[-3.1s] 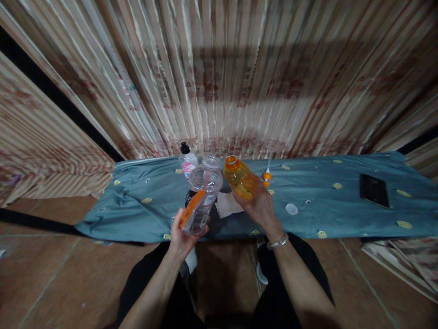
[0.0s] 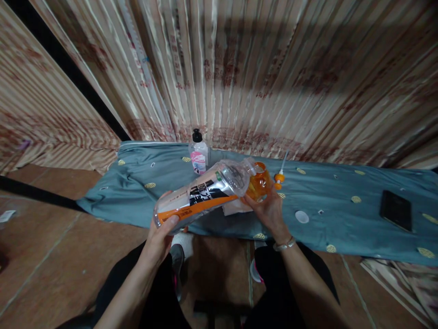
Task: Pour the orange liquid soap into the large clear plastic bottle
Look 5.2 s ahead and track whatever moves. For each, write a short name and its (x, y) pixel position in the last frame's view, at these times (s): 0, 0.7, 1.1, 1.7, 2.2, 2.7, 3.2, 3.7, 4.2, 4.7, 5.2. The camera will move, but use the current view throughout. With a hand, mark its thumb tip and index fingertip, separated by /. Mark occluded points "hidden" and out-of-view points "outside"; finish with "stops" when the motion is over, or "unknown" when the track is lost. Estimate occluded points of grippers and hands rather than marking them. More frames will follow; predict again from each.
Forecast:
left hand: (179, 214)/(171, 189) (188, 226)/(167, 190) (186, 226)/(168, 194) (183, 226)/(164, 192) (181, 228)/(160, 192) stops

